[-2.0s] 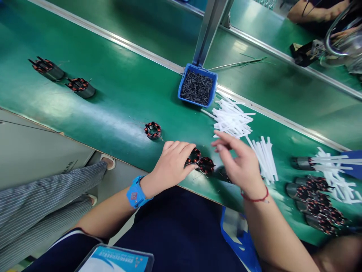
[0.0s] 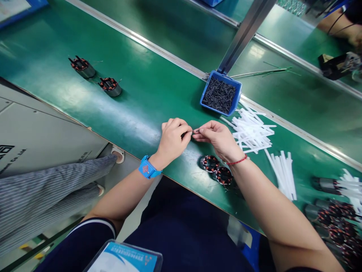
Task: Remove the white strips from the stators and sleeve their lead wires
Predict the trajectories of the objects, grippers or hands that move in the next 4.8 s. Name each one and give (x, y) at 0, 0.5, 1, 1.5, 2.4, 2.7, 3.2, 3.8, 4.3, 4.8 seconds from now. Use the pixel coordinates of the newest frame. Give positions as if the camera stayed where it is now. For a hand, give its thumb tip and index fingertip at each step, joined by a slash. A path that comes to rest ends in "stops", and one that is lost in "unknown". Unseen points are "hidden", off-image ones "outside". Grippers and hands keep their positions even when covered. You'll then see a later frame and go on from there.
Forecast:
copper-wound stator: (183, 134) (184, 134) (184, 134) (184, 135) (187, 140) (181, 139) (188, 146) (197, 153) stops
copper-wound stator: (110, 87) (110, 87) (110, 87) (110, 87) (110, 87) (110, 87) (110, 87) (108, 87) (170, 133) (175, 137)
left hand: (189, 132)/(192, 133) (190, 132)/(192, 133) (190, 131)/(192, 133) (190, 132)/(192, 135) (192, 145)/(190, 129) (190, 145)/(189, 131) (193, 154)/(197, 138) (115, 90)/(112, 78) (177, 136)/(173, 130) (182, 136)/(183, 136)
right hand: (198, 130)/(202, 130) (199, 129)/(200, 131) (196, 132)/(195, 135) (196, 131)/(193, 135) (195, 133)/(198, 134) (197, 136)/(190, 139) (213, 120)/(204, 114) (221, 95)/(219, 97) (199, 111)/(198, 114) (188, 122)/(192, 125)

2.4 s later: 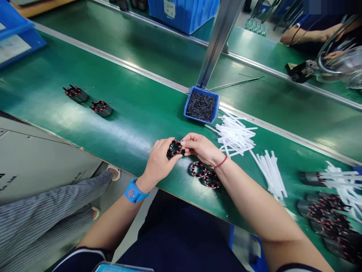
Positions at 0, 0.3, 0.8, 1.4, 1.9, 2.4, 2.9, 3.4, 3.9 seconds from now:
copper-wound stator: (176, 150) (170, 150) (177, 155) (187, 161) stops
copper-wound stator: (102, 109) (102, 109) (102, 109) (99, 109) (158, 145) (164, 148) stops
left hand: (179, 154)/(177, 140) (176, 154)/(175, 141) (181, 162)/(183, 147) (106, 111)/(103, 101) (165, 147)/(160, 142) (170, 146)/(171, 146) stops
right hand: (180, 143)/(184, 144) (181, 146)/(176, 148) (195, 129)/(187, 125) (203, 106)/(202, 108) (182, 122)/(182, 125) (173, 133)/(177, 136) (172, 136)/(175, 138) (173, 140)/(172, 141) (169, 141)/(170, 144)

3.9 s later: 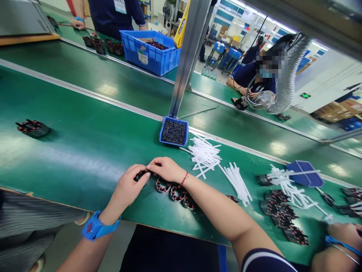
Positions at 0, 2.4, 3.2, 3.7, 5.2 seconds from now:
copper-wound stator: (141, 176) (154, 181) stops
copper-wound stator: (34, 129) (124, 158) (149, 165) stops
left hand: (148, 173)/(148, 171) (130, 169)/(128, 167) (153, 164)/(154, 167) (150, 161)/(152, 164) (150, 162)/(151, 163)
right hand: (147, 167)/(148, 171) (172, 131)/(169, 132) (158, 158)/(161, 159) (157, 157)/(160, 158) (153, 159)/(155, 163)

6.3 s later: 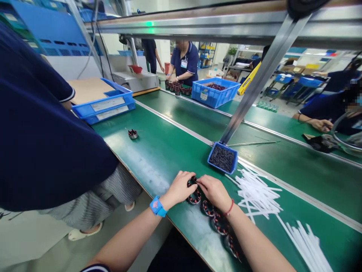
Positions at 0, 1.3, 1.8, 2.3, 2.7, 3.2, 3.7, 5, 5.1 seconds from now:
copper-wound stator: (133, 134) (133, 134) (135, 137) (164, 158) (180, 175) (181, 173) (181, 173) (179, 177) (179, 177)
left hand: (195, 184)/(196, 175) (195, 188)/(194, 173) (138, 136)/(134, 132) (162, 159)/(160, 159) (180, 171)/(183, 167) (183, 169)/(185, 172) (183, 169)/(185, 172) (180, 183)/(180, 171) (181, 183)/(180, 170)
right hand: (199, 183)/(196, 184) (220, 162)/(218, 159) (223, 158)/(222, 160) (195, 164)/(195, 165) (189, 166)/(190, 167) (187, 165)/(188, 166) (187, 165)/(187, 167) (181, 168)/(183, 174) (182, 169)/(185, 173)

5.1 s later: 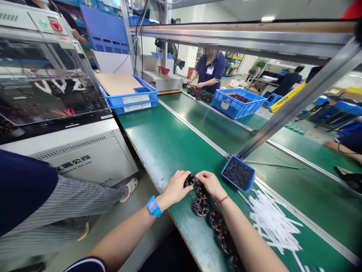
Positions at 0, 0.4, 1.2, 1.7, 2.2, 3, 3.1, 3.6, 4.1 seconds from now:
copper-wound stator: (225, 242) (225, 242) (225, 242) (225, 242) (243, 258) outside stops
copper-wound stator: (201, 206) (201, 206) (203, 210) (204, 212) (229, 241) outside stops
copper-wound stator: (189, 181) (195, 181) (211, 197) (202, 199) (238, 223) (260, 257) stops
copper-wound stator: (235, 264) (235, 264) (235, 264) (235, 264) outside outside outside outside outside
left hand: (192, 187)/(193, 175) (198, 191)/(201, 175) (210, 207)/(215, 189) (204, 211)/(206, 188) (236, 253)/(244, 221) outside outside outside outside
right hand: (195, 174)/(197, 179) (206, 180)/(203, 180) (239, 211)/(235, 190) outside/(310, 253) outside outside outside outside outside

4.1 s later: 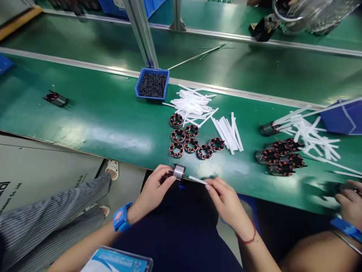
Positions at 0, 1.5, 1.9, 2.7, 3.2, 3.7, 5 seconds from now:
copper-wound stator: (179, 172) (181, 174) (182, 173) (185, 170) (186, 171) (186, 168) (189, 171)
white sleeve strip: (199, 181) (190, 182) (206, 184) (203, 182) (200, 178) (197, 174) (207, 182)
white sleeve strip: hidden hidden (232, 134) (206, 173) (201, 173) (196, 173) (208, 180)
left hand: (174, 176)/(176, 175) (180, 181)/(178, 178) (179, 180)/(178, 178) (181, 177)/(181, 175) (179, 178)/(180, 171) (176, 174)/(180, 176) (185, 178)/(184, 178)
right hand: (208, 187)/(202, 185) (191, 184)/(182, 180) (229, 146)/(228, 140) (215, 177)/(209, 178) (193, 172)/(190, 178) (188, 174)/(189, 176) (229, 136)/(229, 138)

